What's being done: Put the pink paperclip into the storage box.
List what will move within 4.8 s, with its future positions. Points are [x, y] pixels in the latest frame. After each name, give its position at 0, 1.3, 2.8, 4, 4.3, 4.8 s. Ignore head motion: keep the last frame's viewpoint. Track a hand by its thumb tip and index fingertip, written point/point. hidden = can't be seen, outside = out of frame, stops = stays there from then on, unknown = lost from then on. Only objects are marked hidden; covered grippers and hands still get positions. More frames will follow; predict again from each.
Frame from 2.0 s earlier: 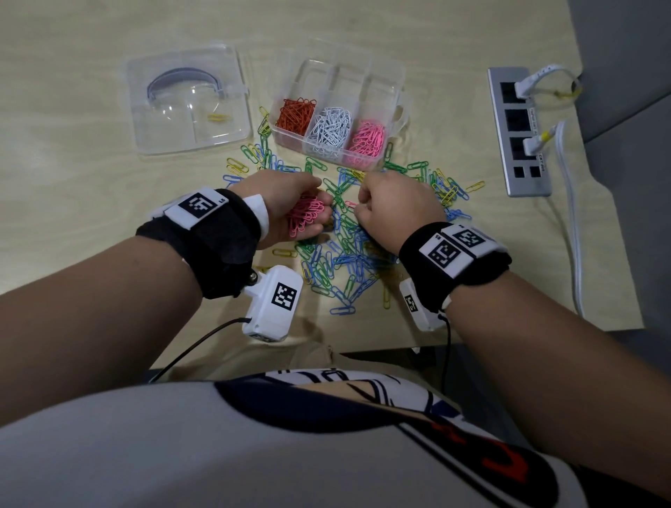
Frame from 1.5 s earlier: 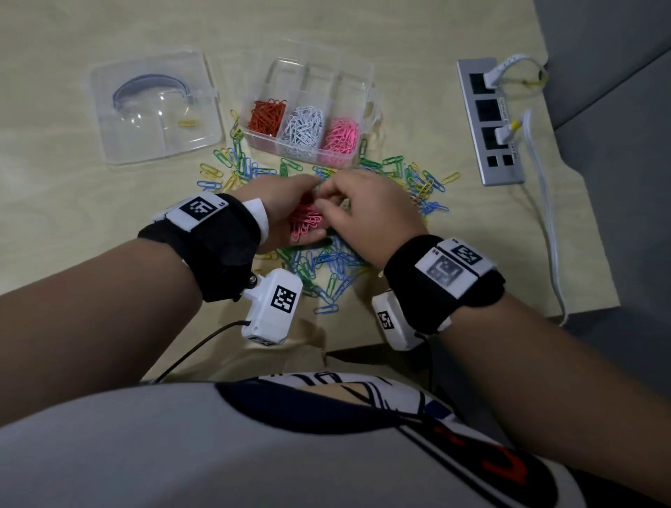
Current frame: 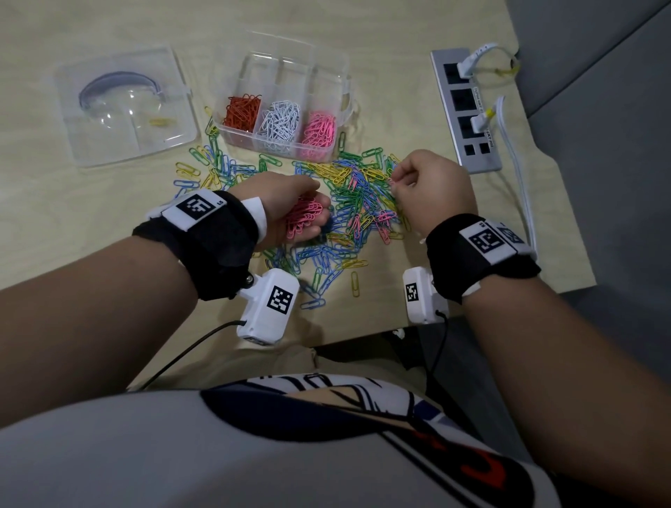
bunch of pink paperclips: [304, 216] [297, 217] [305, 208] [329, 225] [359, 222] [354, 221]
left hand: [318, 184]/[328, 203] [308, 181]/[321, 200] [312, 169]/[325, 192] [340, 191]/[351, 209] [364, 182]/[377, 205] [360, 173]/[374, 199]
right hand: [403, 180]/[391, 179] [358, 160]/[363, 164] [322, 181]/[323, 186] [406, 201]/[402, 200] [380, 202]/[377, 200] [370, 195]/[372, 204]

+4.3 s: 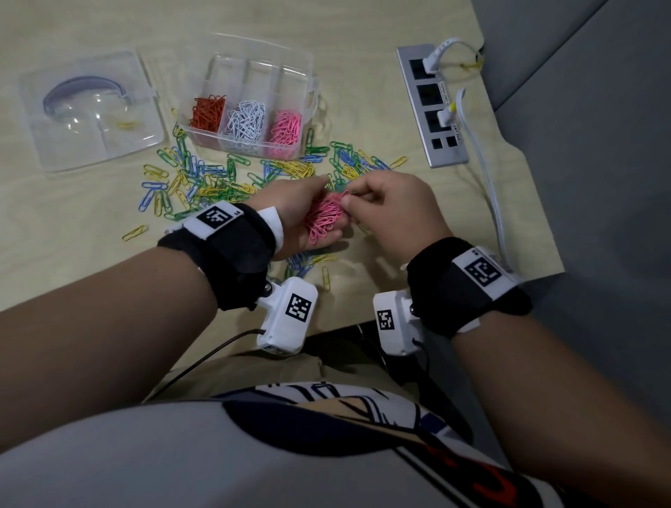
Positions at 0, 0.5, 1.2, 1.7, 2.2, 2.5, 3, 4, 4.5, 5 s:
bunch of pink paperclips: [325, 217] [320, 217] [314, 222] [307, 217] [297, 211] [292, 211] [294, 212] [272, 215] [274, 216] [278, 214]
left hand: [328, 178]/[341, 200] [323, 169]/[337, 194] [340, 199]/[341, 203] [326, 198]/[333, 200] [311, 186]/[319, 194] [306, 182]/[314, 195] [312, 179]/[317, 192] [285, 181]/[293, 198] [289, 183]/[295, 200] [293, 181]/[299, 197]
right hand: [343, 197]/[341, 195] [332, 190]/[335, 199] [340, 178]/[331, 177] [373, 160]/[368, 161] [361, 205]/[360, 209] [354, 201]/[355, 203] [304, 185]/[304, 191] [332, 191]/[338, 194] [338, 191]/[343, 193] [341, 184]/[342, 188]

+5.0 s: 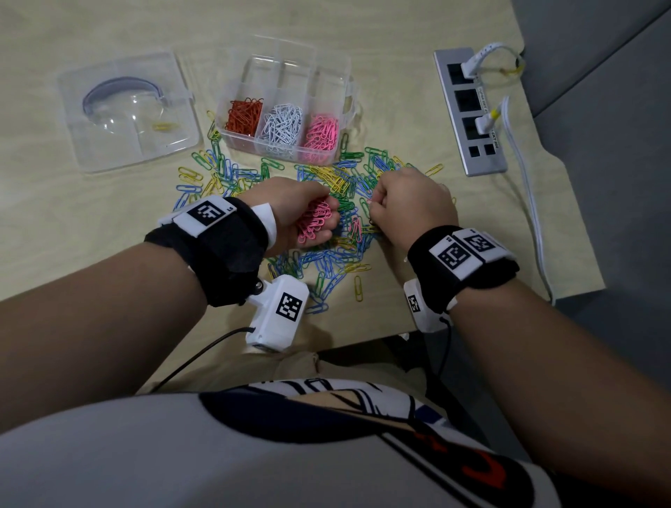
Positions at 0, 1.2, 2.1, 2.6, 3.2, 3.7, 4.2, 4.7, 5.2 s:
left hand: [329, 187]/[337, 205] [327, 189]/[336, 204] [325, 188]/[336, 207] [324, 195]/[336, 213] [319, 196]/[331, 214] [321, 194]/[332, 213] [315, 191]/[328, 212] [335, 197]/[333, 210] [332, 190]/[333, 207]
right hand: [376, 192]/[377, 195] [369, 202]/[382, 193] [374, 204]/[382, 196] [353, 219]/[368, 224] [372, 199]/[372, 200] [351, 218]/[360, 215] [360, 200]/[359, 202] [340, 213]/[339, 190] [338, 203]/[336, 199]

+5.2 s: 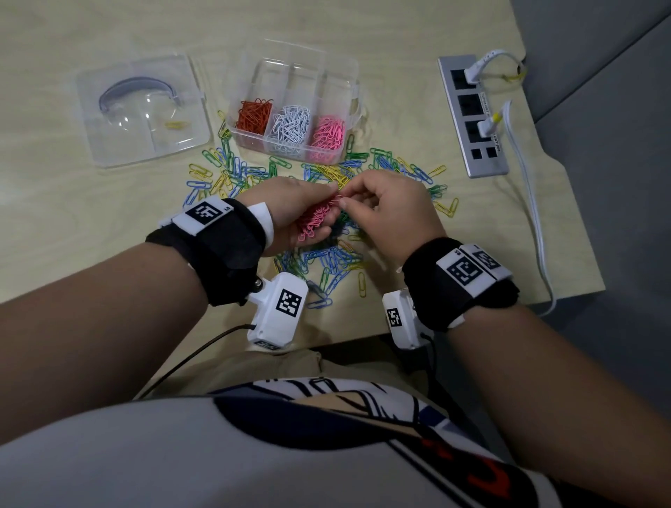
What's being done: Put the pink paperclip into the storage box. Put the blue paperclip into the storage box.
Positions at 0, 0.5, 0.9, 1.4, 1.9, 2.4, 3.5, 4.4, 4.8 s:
bunch of pink paperclips: [316, 217] [283, 164] [298, 106] [311, 127] [323, 142] stops
left hand: [338, 187]/[339, 203] [290, 130]/[303, 144] [294, 76]/[311, 89] [314, 81]/[333, 110] [317, 117]/[331, 87] [329, 165]/[336, 176] [273, 162]/[277, 149] [216, 172]/[217, 138] [219, 211]/[218, 175]
right hand: [344, 200]/[342, 195] [352, 157]/[342, 143] [336, 187]/[315, 166] [333, 188]/[317, 172] [385, 174]/[371, 167] [344, 238]/[350, 239] [368, 197]/[370, 202] [394, 182]/[399, 154] [315, 212]/[310, 199]

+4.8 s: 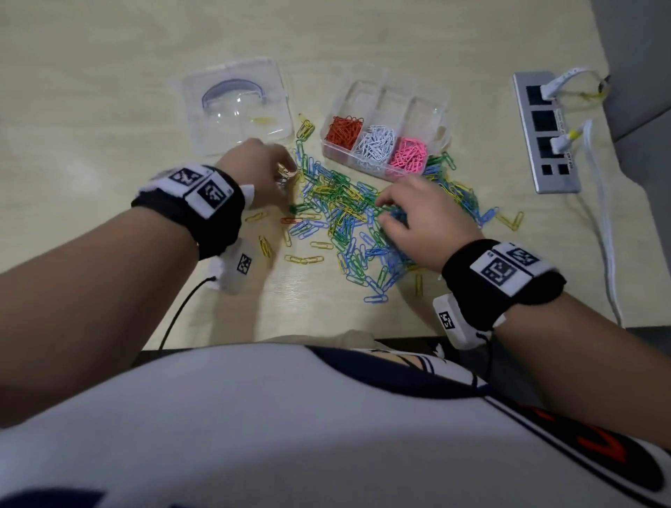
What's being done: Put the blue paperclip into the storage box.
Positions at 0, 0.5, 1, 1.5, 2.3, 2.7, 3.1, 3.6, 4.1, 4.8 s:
left hand: [293, 203]/[295, 171] [303, 242]/[302, 212] [291, 226]/[294, 220] [282, 221]/[276, 217] [292, 183]/[294, 169] [279, 192]/[291, 172] [277, 173]/[280, 173] [258, 162]/[271, 171] [284, 192]/[295, 185] [240, 172]/[257, 170]
right hand: [383, 212]/[378, 200] [351, 252]/[355, 208] [352, 239]/[356, 210] [331, 225]/[328, 203] [353, 121]/[349, 109] [340, 185]/[340, 171] [332, 186]/[329, 166] [305, 182]/[299, 177] [345, 176]/[342, 179] [295, 159]/[288, 163]

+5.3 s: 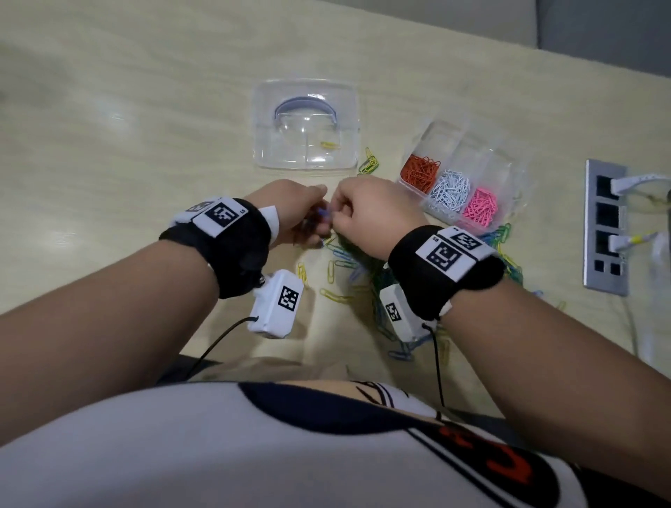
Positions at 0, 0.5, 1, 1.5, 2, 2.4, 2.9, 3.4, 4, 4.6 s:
bunch of blue paperclips: [318, 215] [319, 228] [312, 229] [278, 247] [288, 260] [286, 264] [314, 264] [324, 260] [328, 260] [340, 257]
left hand: [325, 192]/[330, 213] [335, 215]/[343, 222] [322, 189]/[330, 214] [292, 209]/[302, 235] [299, 220]/[311, 245] [298, 247]/[314, 251] [336, 244]/[339, 259] [352, 238]/[351, 254] [347, 220]/[356, 252] [347, 236]/[362, 250]
right hand: [339, 208]/[337, 211] [376, 195]/[377, 190] [335, 202]/[330, 205] [329, 224]/[325, 225] [316, 244]/[307, 243] [346, 260]/[345, 257] [347, 245]/[339, 247] [376, 262]/[376, 264] [375, 264]/[377, 259] [361, 255]/[367, 257]

